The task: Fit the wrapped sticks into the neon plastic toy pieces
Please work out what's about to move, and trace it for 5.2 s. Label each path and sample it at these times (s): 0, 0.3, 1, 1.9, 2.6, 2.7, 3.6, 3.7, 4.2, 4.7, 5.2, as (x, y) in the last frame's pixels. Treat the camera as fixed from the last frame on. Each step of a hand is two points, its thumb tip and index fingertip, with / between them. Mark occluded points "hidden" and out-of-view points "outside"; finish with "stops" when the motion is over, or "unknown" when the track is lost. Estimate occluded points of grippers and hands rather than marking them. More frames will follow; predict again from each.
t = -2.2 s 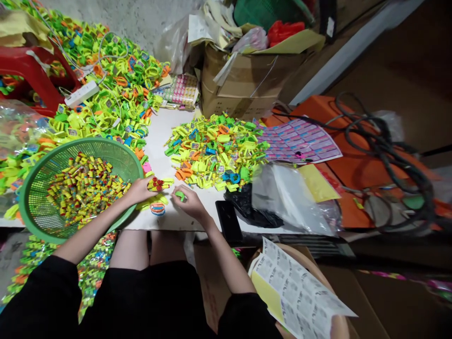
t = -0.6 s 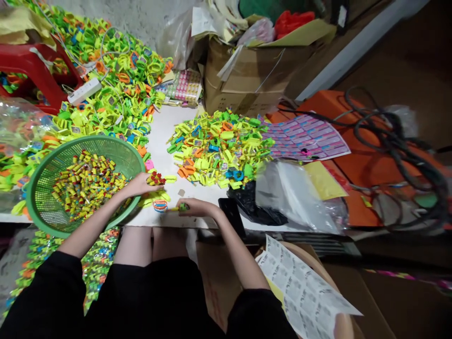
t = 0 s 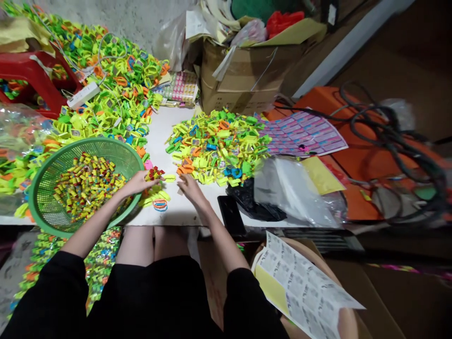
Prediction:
orange plastic toy piece: (160, 203) (160, 203) (160, 203) (160, 203) (160, 203) (160, 203) (160, 203) (160, 203) (155, 202) (171, 176) (173, 184)
left hand: (161, 181)/(162, 178) (160, 179)/(159, 176) (160, 180)/(154, 183) (161, 182)/(157, 183) (161, 184)/(159, 183) (161, 185)/(158, 184) (164, 183)/(161, 179) (164, 183)/(161, 179) (161, 176)/(153, 181) (157, 176)/(157, 170) (159, 177)/(152, 182)
right hand: (179, 181)/(179, 174) (173, 180)/(174, 179) (166, 182)/(169, 180) (163, 183)/(164, 180) (163, 185)/(167, 182) (163, 186)/(167, 184) (179, 190)/(175, 184) (170, 202)/(164, 199) (162, 204)/(157, 203) (168, 185)/(169, 183) (169, 184)/(172, 187)

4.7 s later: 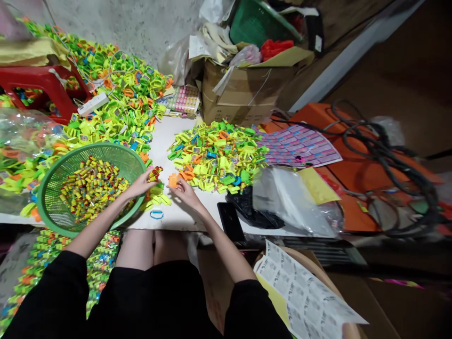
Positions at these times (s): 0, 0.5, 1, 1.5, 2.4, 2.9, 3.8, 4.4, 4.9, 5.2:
orange plastic toy piece: (174, 181) (176, 188) (177, 181) (173, 181) (175, 183) (173, 186) (174, 184) (173, 184) (176, 182) (202, 184)
left hand: (161, 181)/(160, 175) (163, 181)/(155, 186) (165, 187)/(162, 185) (165, 188)/(163, 184) (166, 186)/(161, 186) (166, 186)/(161, 188) (165, 188)/(160, 190) (165, 189)/(162, 193) (167, 187)/(164, 192) (163, 181)/(165, 180)
right hand: (171, 189)/(172, 187) (172, 188)/(174, 192) (172, 186)/(173, 179) (173, 179)/(171, 179) (168, 188)/(171, 181) (167, 189)/(169, 185) (166, 190)/(167, 186) (165, 188)/(168, 185) (169, 185)/(170, 183) (197, 184)/(196, 182)

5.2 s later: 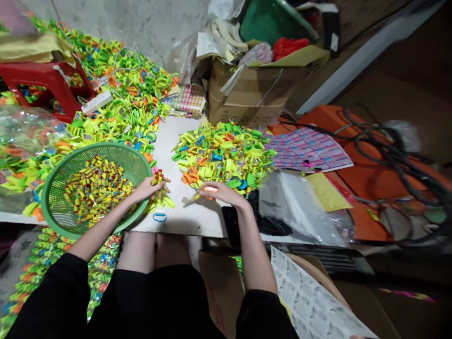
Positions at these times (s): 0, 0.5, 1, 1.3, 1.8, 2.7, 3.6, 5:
bunch of yellow-red wrapped sticks: (157, 177) (158, 176) (161, 180) (161, 181) (162, 181) (163, 185) (162, 185) (161, 182)
blue plastic toy piece: (160, 217) (160, 216) (169, 202) (177, 195) (179, 199) (182, 193) (179, 195) (214, 178)
left hand: (168, 183)/(170, 182) (168, 182)/(166, 182) (170, 186)/(170, 182) (171, 187)/(167, 188) (171, 187)/(169, 188) (172, 193)/(167, 191) (170, 195)/(166, 193) (170, 186)/(170, 185)
right hand: (203, 187)/(201, 185) (169, 217)/(163, 217) (171, 208)/(173, 208) (180, 198)/(177, 195) (176, 201)/(179, 199) (174, 193)/(178, 194) (172, 197)/(176, 194) (206, 181)/(207, 178)

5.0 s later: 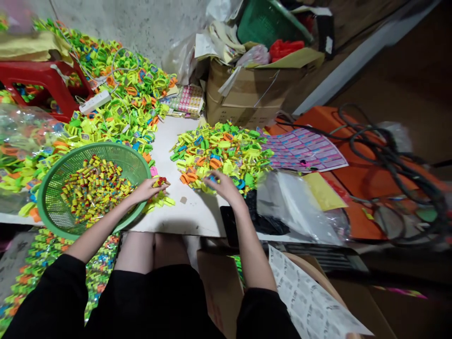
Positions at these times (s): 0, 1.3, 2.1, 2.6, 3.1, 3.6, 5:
neon yellow plastic toy piece: (169, 201) (181, 192) (178, 196) (205, 191) hidden hidden hidden
neon yellow plastic toy piece: hidden hidden hidden hidden (160, 201) (175, 189) (178, 187)
left hand: (168, 186)/(169, 185) (172, 191)/(168, 189) (169, 198)/(168, 195) (170, 189)/(166, 190) (169, 184)/(161, 191) (170, 188)/(168, 186) (169, 191)/(167, 187)
right hand: (205, 181)/(206, 177) (175, 195)/(178, 191) (170, 197)/(174, 197) (198, 192)/(201, 192) (157, 203)/(158, 198) (172, 194)/(173, 186) (172, 190)/(171, 182)

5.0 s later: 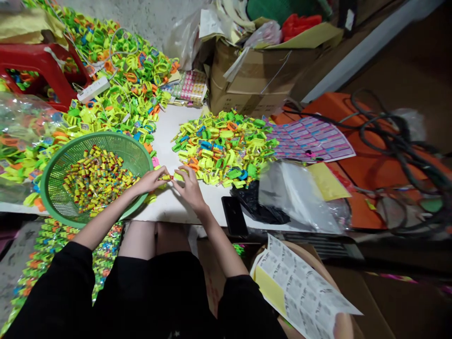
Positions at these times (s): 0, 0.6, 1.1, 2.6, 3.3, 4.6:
neon yellow plastic toy piece: (179, 177) (179, 180) (199, 187) hidden hidden hidden
neon yellow plastic toy piece: hidden hidden (161, 185) (184, 175) (184, 178) (178, 180)
left hand: (170, 181)/(168, 178) (170, 183)/(168, 180) (170, 176)/(169, 174) (172, 181)/(175, 172) (172, 182)/(172, 177) (171, 184)/(170, 180)
right hand: (173, 180)/(172, 172) (174, 182)/(171, 177) (192, 189)/(193, 189) (179, 178)/(178, 171) (180, 179)/(176, 175) (173, 184)/(171, 179)

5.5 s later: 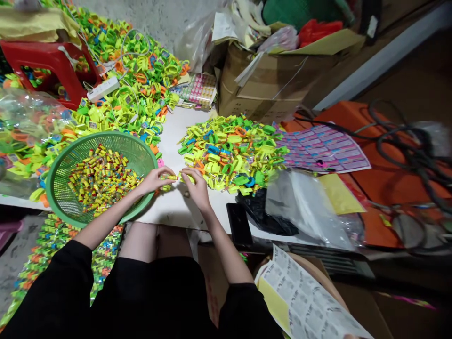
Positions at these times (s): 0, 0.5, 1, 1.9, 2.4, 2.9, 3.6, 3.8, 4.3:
neon yellow plastic toy piece: (189, 178) (183, 181) (187, 178) (183, 180) (188, 178) (185, 180) (181, 185) (181, 184) (184, 180)
left hand: (176, 181)/(174, 176) (176, 181)/(173, 177) (176, 181)/(174, 177) (176, 182)/(174, 179) (176, 180)/(178, 174) (177, 183)/(178, 178) (178, 188)/(180, 181) stops
right hand: (182, 174)/(179, 174) (178, 181)/(176, 174) (182, 179)/(178, 174) (178, 183)/(176, 178) (185, 182)/(185, 174) (190, 179)/(183, 176) (184, 183)/(178, 176) stops

